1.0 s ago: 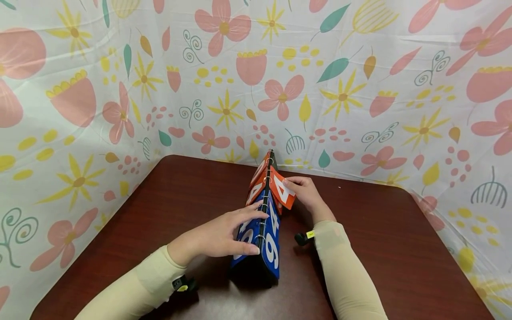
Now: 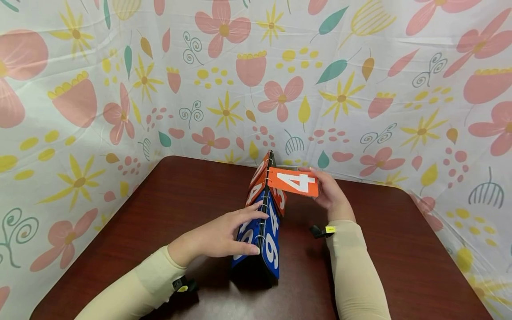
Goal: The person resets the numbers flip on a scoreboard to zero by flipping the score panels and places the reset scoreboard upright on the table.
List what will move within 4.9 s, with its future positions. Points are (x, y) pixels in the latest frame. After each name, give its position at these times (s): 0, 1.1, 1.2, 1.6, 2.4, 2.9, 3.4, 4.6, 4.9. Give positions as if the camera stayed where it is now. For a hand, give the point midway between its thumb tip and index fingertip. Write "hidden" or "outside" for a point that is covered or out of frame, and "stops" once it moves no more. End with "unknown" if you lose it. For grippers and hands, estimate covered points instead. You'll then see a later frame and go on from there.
orange 4/3 number card: (293, 181) (285, 160) (283, 159) (277, 153) (242, 184) (256, 189) stops
right hand: (312, 168) (298, 152) (290, 157) (277, 165) (266, 179) (269, 177) (283, 182) (292, 198) (293, 193)

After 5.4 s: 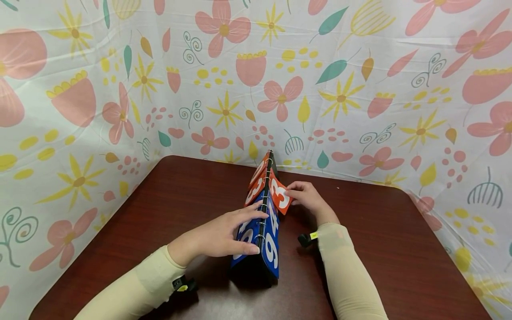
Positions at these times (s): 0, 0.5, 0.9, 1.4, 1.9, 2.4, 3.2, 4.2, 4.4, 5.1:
orange 3/2 number card: (279, 193) (284, 189) (291, 182) (293, 173) (290, 167) (287, 161) (284, 160) (248, 157) (245, 161) (244, 161)
right hand: (293, 191) (303, 187) (311, 171) (314, 161) (310, 154) (299, 154) (288, 161) (266, 173) stops

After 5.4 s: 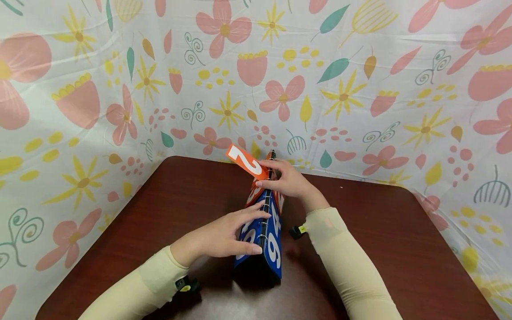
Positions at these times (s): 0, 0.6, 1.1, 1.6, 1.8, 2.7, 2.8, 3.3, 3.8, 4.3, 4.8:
orange 3/2 number card: (246, 162) (245, 164) (245, 171) (245, 175) (248, 176) (259, 190) stops
orange 2/1 number card: (279, 201) (279, 201) (279, 201) (279, 201) (279, 201) (279, 201) (279, 201) (279, 201) (279, 195) (280, 195) (282, 190)
right hand: (265, 173) (267, 176) (265, 177) (264, 178) (265, 178) (265, 172) (275, 160) (287, 186) (294, 197) (295, 194) (301, 187)

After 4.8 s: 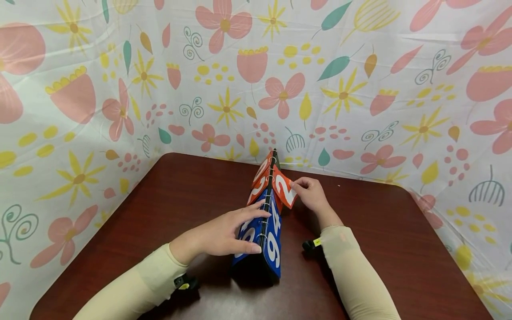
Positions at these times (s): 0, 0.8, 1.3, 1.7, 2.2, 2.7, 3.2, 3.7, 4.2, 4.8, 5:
orange 2/1 number card: (284, 188) (293, 182) (297, 171) (294, 165) (287, 155) (273, 151) (253, 156) (252, 187) (259, 189) stops
right hand: (299, 185) (312, 177) (319, 160) (314, 155) (284, 168) (278, 169) (272, 174) (268, 181) (281, 170) (288, 195) (292, 199)

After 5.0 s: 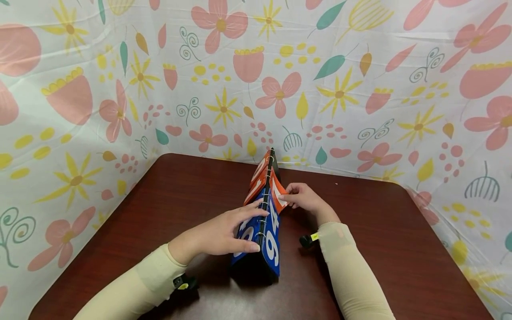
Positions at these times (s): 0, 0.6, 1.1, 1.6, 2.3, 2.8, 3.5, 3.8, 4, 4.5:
orange 1/0 number card: (278, 192) (282, 190) (292, 180) (292, 169) (284, 153) (246, 158) (249, 185) (250, 186) (254, 186) (255, 186)
right hand: (290, 197) (296, 190) (313, 167) (316, 154) (281, 165) (271, 175) (270, 173) (270, 173) (273, 170) (283, 172)

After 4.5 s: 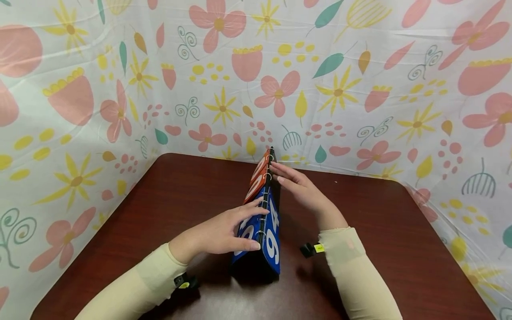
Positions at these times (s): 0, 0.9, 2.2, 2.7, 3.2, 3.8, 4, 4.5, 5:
blue 4/3 number card: (274, 215) (274, 215) (280, 212) (286, 210) (294, 202) (296, 194) (296, 192) (291, 182) (251, 172)
left hand: (272, 226) (274, 225) (276, 251) (277, 256) stops
right hand: (283, 171) (284, 208) (292, 211) (300, 203) (310, 189) (316, 172) (314, 173) (310, 164) (287, 165)

